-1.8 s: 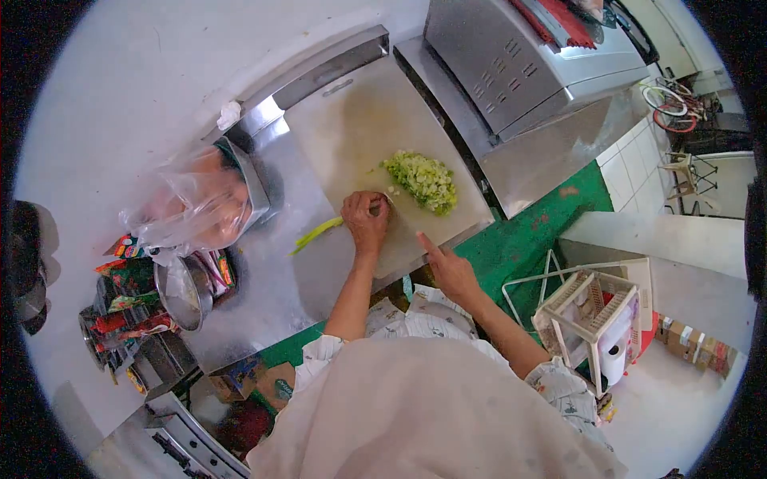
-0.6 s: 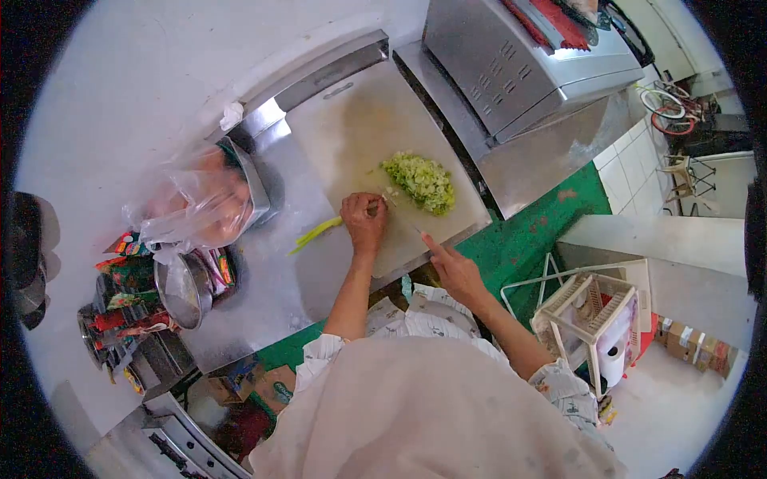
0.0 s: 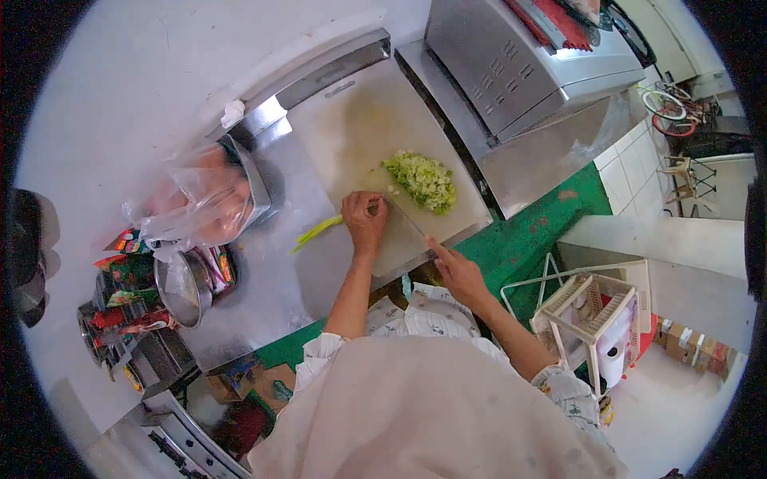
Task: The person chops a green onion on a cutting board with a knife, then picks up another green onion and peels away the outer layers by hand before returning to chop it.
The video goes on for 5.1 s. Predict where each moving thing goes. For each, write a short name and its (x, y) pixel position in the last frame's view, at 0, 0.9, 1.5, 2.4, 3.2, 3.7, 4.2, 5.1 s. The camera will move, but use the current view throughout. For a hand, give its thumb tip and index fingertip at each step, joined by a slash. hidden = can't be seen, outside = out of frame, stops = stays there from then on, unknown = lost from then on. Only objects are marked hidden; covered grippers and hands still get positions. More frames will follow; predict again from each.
kitchen knife: (415, 226) (409, 227) (409, 228) (401, 216) (403, 222) (403, 229) (411, 218) (427, 204)
green onion stalk: (333, 222) (334, 221) (333, 223) (333, 222) (331, 227) (330, 227) (332, 228) (340, 239)
right hand: (438, 260)/(430, 232) (432, 260)/(424, 232) (433, 261)/(424, 233) (424, 248)/(414, 221) (429, 255)/(418, 229) (427, 258)/(417, 232) (430, 254)/(424, 226) (445, 247)/(445, 216)

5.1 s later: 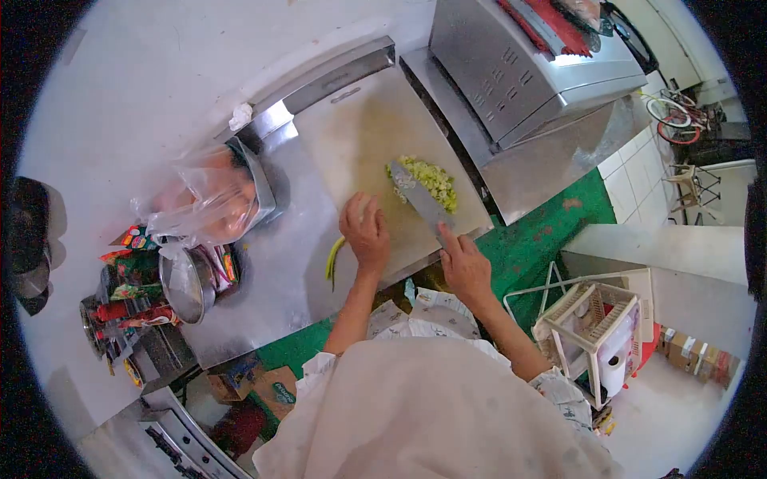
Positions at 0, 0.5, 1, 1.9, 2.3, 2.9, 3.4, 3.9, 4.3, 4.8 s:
kitchen knife: (428, 208) (442, 221) (464, 237) (453, 204) (411, 223) (403, 221) stops
green onion stalk: (342, 241) (356, 225) (356, 225) (356, 225) (342, 239) (347, 234) stops
left hand: (378, 210)/(378, 192) (404, 207)/(434, 192) (395, 193)/(418, 170) (371, 197)/(372, 185) (374, 204)/(371, 200) (380, 200)/(378, 197) stops
right hand: (444, 251)/(445, 220) (457, 259)/(464, 228) (480, 279)/(490, 251) (462, 238)/(466, 220) (427, 253)/(427, 226) (422, 255)/(417, 226) (422, 251)/(410, 218) (426, 255)/(419, 226) (433, 256)/(419, 225) (427, 253)/(413, 221)

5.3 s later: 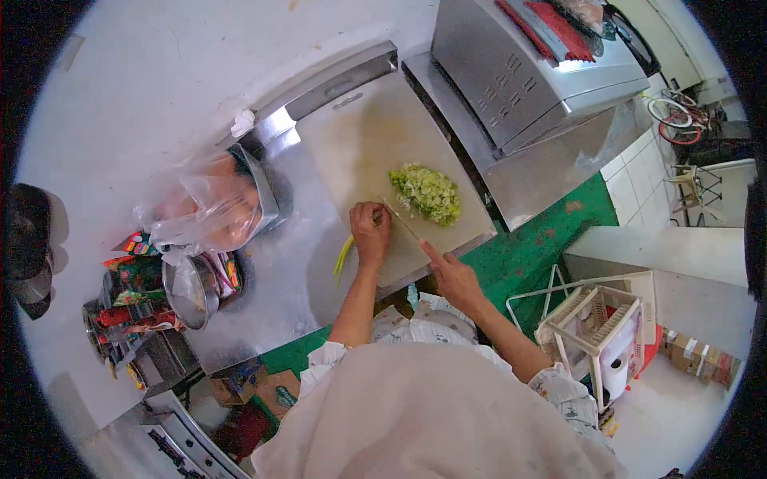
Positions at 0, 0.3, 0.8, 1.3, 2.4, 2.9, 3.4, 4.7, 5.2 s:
right hand: (434, 266)/(425, 238) (427, 254)/(414, 225) (431, 261)/(422, 234) (433, 266)/(423, 236) (432, 263)/(424, 234) (437, 263)/(425, 234) (427, 257)/(416, 228) (433, 265)/(421, 237) (434, 268)/(426, 241)

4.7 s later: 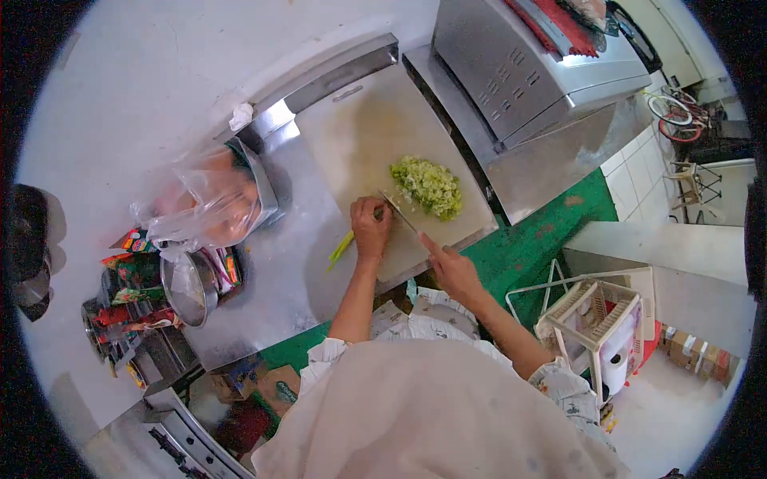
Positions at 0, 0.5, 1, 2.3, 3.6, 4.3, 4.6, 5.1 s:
kitchen knife: (411, 228) (413, 232) (411, 228) (449, 217) (425, 217) (411, 218) (406, 217) (404, 212)
green onion stalk: (350, 236) (350, 237) (348, 237) (363, 227) (363, 206) (353, 245) stops
left hand: (383, 202)/(380, 201) (384, 204)/(379, 202) (384, 204)/(379, 202) (411, 202)/(433, 186) (366, 200)/(359, 187) (381, 197)/(375, 195) (383, 196)/(379, 191) (384, 192)/(379, 189)
right hand: (434, 259)/(422, 231) (436, 262)/(427, 235) (435, 259)/(425, 230) (465, 256)/(473, 224) (441, 248)/(442, 226) (432, 252)/(425, 221) (431, 254)/(419, 220) (431, 252)/(417, 216)

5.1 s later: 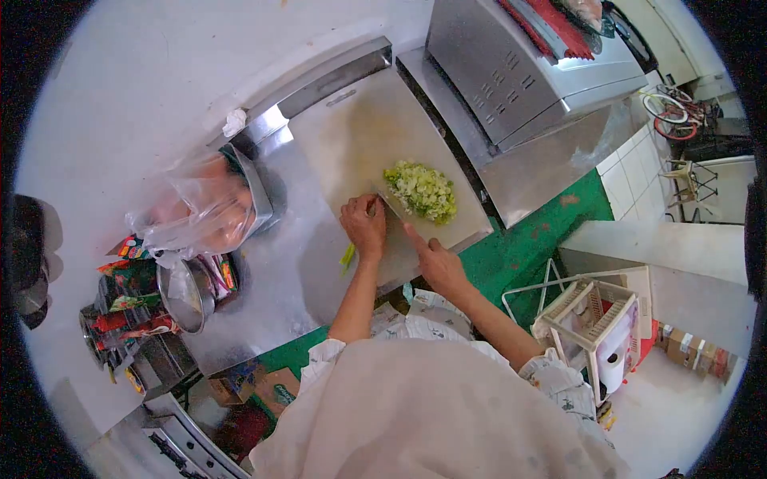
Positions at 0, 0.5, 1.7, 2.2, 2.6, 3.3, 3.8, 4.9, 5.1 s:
right hand: (426, 256)/(411, 222) (428, 256)/(415, 226) (434, 256)/(421, 227) (440, 257)/(426, 227) (431, 245)/(415, 218) (437, 243)/(419, 217) (441, 250)/(426, 223) (428, 251)/(414, 222) (437, 257)/(424, 228)

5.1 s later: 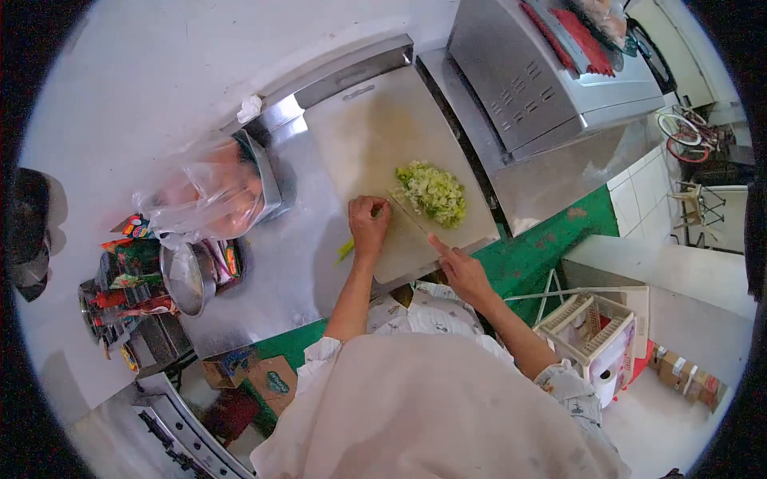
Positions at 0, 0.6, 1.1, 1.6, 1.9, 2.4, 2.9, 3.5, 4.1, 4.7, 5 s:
kitchen knife: (418, 226) (417, 229) (406, 219) (412, 226) (418, 231) (404, 222) (413, 233) (412, 233) (402, 222) (431, 214) (441, 223)
green onion stalk: (350, 245) (348, 246) (348, 247) (348, 247) (347, 248) (348, 248) (347, 248) (347, 248) (346, 249) (351, 260) (363, 237)
left hand: (385, 202)/(381, 201) (384, 203)/(381, 202) (383, 203)/(379, 203) (382, 204)/(378, 204) (381, 204)/(378, 203) (382, 206)/(378, 206) (381, 206)/(376, 207) (380, 207)/(376, 208) (381, 208)/(377, 207) (375, 212)/(374, 195) (407, 221)/(432, 198)
right hand: (442, 260)/(431, 230) (443, 261)/(433, 233) (433, 251)/(420, 224) (437, 258)/(425, 231) (444, 264)/(434, 235) (432, 255)/(419, 226) (441, 262)/(428, 235) (439, 263)/(427, 238) (430, 254)/(418, 227) (448, 260)/(448, 226) (451, 260)/(458, 229)

